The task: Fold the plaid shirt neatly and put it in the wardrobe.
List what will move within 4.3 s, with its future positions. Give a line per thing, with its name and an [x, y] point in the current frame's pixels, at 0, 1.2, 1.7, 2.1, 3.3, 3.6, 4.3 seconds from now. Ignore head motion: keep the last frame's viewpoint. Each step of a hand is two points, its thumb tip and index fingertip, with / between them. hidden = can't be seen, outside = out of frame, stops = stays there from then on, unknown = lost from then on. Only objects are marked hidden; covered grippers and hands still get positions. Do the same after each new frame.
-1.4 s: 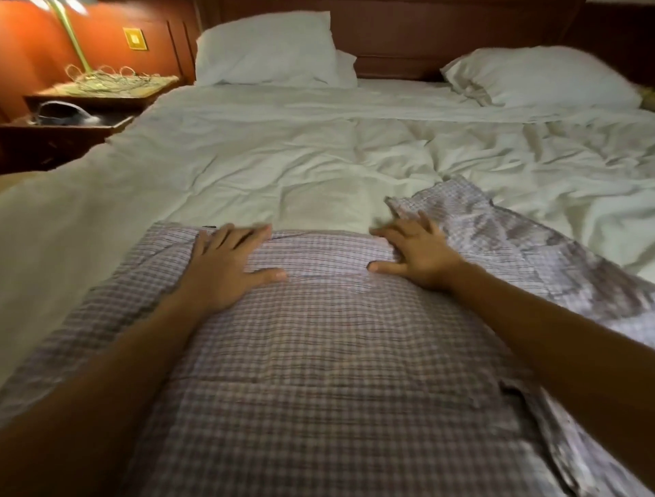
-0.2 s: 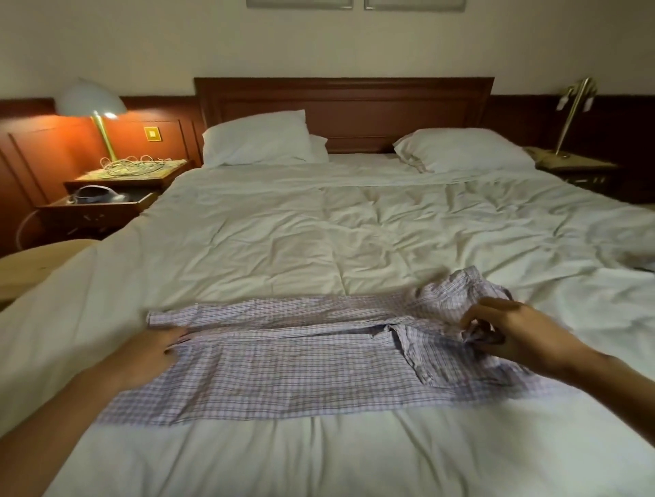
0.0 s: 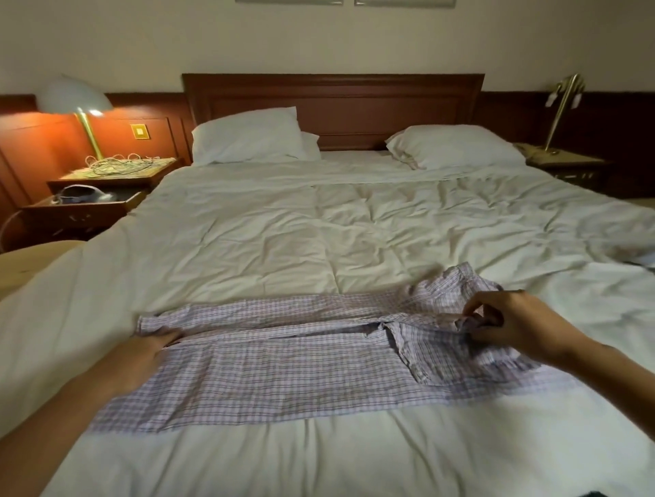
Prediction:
purple plaid shirt: [327, 354] [325, 355] [328, 354] [324, 354] [333, 360] [338, 364] [341, 351]
left hand: [164, 352]/[180, 327] [262, 332]/[256, 310] [263, 332]/[257, 310] [264, 332]/[256, 311] [164, 358]/[186, 335] [173, 312]/[156, 308] [215, 338]/[218, 312]
right hand: [473, 338]/[469, 319] [406, 256]/[402, 246] [456, 294]/[460, 297] [422, 287]/[425, 268] [314, 345]/[318, 344] [299, 331]/[293, 318] [245, 354]/[244, 327]

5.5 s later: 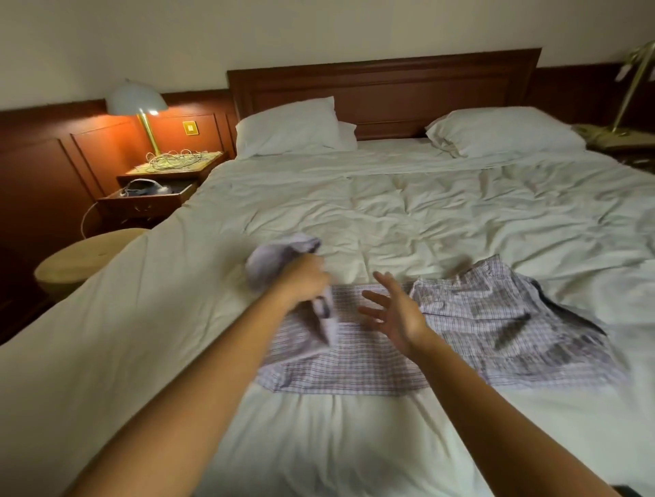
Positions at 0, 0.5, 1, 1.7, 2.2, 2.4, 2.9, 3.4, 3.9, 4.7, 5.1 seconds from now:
purple plaid shirt: [420, 328] [451, 328] [453, 335] [422, 334] [425, 331] [417, 333] [357, 342] [352, 337] [358, 340] [373, 337] [379, 349]
left hand: [330, 275]/[326, 266] [344, 322]/[338, 299] [371, 339]/[383, 318] [401, 320]/[390, 298] [443, 328]/[428, 301] [426, 321]/[418, 296] [278, 278]/[306, 296] [302, 325]/[297, 302] [312, 343]/[308, 324] [384, 345]/[360, 306] [365, 348]/[363, 312]
right hand: [382, 274]/[370, 275] [391, 329]/[398, 302] [391, 308]/[389, 286] [538, 298]/[556, 289] [501, 306]/[516, 293] [516, 298]/[518, 281] [301, 269]/[312, 249] [376, 295]/[371, 288] [394, 291]/[404, 276] [421, 351]/[449, 314] [439, 376]/[456, 343]

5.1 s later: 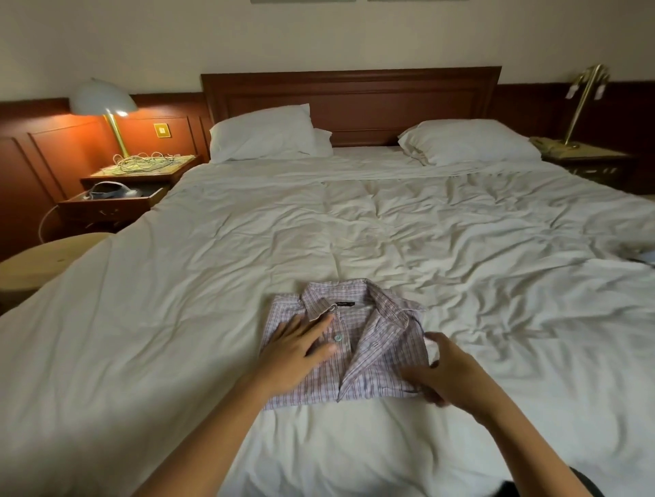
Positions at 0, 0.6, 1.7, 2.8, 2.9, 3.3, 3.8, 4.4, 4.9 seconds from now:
purple plaid shirt: [346, 346] [337, 348] [334, 351] [344, 356] [344, 356] [344, 354] [340, 325] outside hidden
left hand: [332, 346]/[331, 311] [312, 326]/[302, 304] [308, 314]/[310, 308] [298, 304]/[288, 302] [294, 306]/[286, 305] [288, 290]/[286, 293] [318, 271]/[315, 274] unknown
right hand: [401, 370]/[418, 338] [325, 333]/[335, 299] [325, 340]/[331, 335] [373, 300]/[389, 301] [376, 305]/[395, 307] [381, 289]/[387, 293] [346, 270]/[355, 280] outside unknown

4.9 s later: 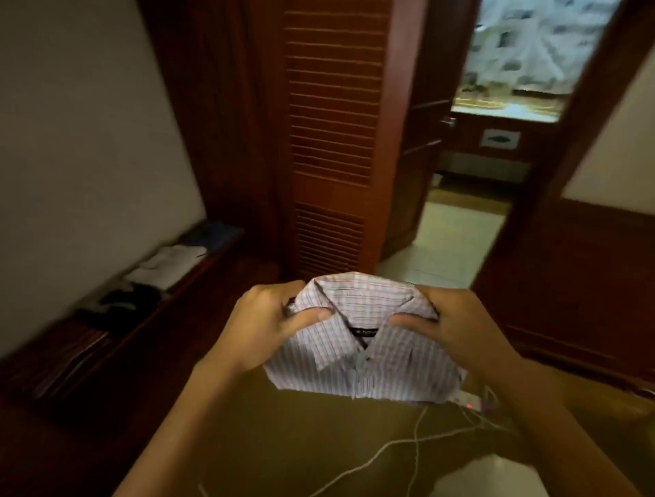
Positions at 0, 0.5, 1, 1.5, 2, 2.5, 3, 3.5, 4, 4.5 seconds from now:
purple plaid shirt: [360, 343] [259, 256] [235, 192] [207, 197] [214, 213] [216, 235] [214, 232] [214, 234] [200, 187] hidden
left hand: [331, 309]/[310, 308] [227, 229]/[212, 250] [213, 178]/[208, 194] [194, 187]/[188, 201] [197, 206]/[195, 213] [193, 236]/[188, 241] [187, 234]/[183, 240] [207, 236]/[199, 236] [159, 202]/[158, 206] [230, 220]/[233, 227]
right hand: [389, 314]/[400, 316] [261, 221]/[271, 228] [234, 172]/[240, 178] [211, 184]/[212, 187] [210, 201]/[211, 201] [210, 226]/[205, 221] [208, 218]/[208, 218] [210, 230]/[206, 227] [167, 192]/[167, 196] [205, 212]/[208, 221]

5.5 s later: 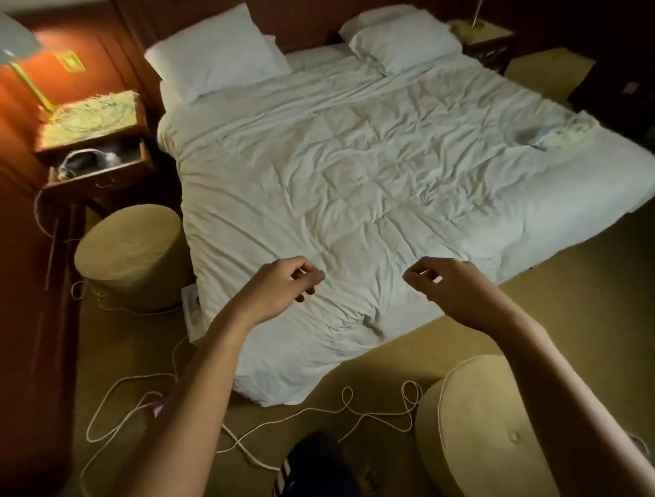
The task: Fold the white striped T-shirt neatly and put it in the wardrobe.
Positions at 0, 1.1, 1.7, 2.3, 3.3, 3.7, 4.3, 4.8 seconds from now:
white striped T-shirt: [563, 133] [563, 133] [575, 129] [472, 89] [414, 189] [468, 211] [472, 214] [480, 210]
left hand: [322, 271]/[321, 280] [509, 110]/[504, 116] [531, 141]/[530, 141] [435, 39]/[435, 29] [382, 170]/[378, 174] [476, 174]/[471, 172] [422, 210]/[424, 210] [461, 217]/[451, 219]
right hand: [404, 273]/[403, 281] [548, 118]/[546, 122] [552, 140]/[551, 138] [463, 59]/[467, 57] [449, 155]/[448, 159] [498, 153]/[487, 149] [455, 214]/[455, 216] [483, 210]/[489, 201]

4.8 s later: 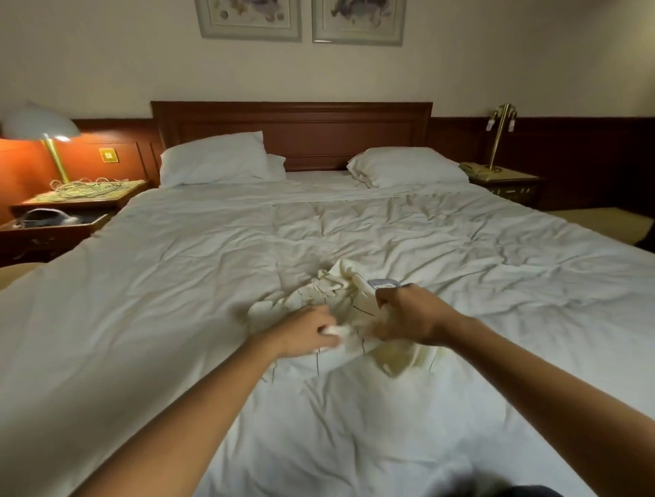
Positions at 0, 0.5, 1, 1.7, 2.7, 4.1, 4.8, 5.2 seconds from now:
white striped T-shirt: [348, 323] [271, 222] [289, 239] [278, 147] [250, 323] [238, 318] [237, 314] [256, 301]
left hand: [342, 341]/[320, 339] [212, 92]/[167, 71] [185, 163]/[182, 144] [205, 147]/[207, 143] [138, 390]/[127, 395] [102, 354]/[77, 334] [156, 271]/[143, 268] [223, 268]/[216, 255]
right hand: [372, 330]/[388, 314] [422, 115]/[405, 90] [374, 182]/[387, 177] [371, 143]/[348, 136] [360, 338]/[364, 356] [275, 324]/[278, 320] [257, 291]/[260, 273] [290, 265]/[292, 254]

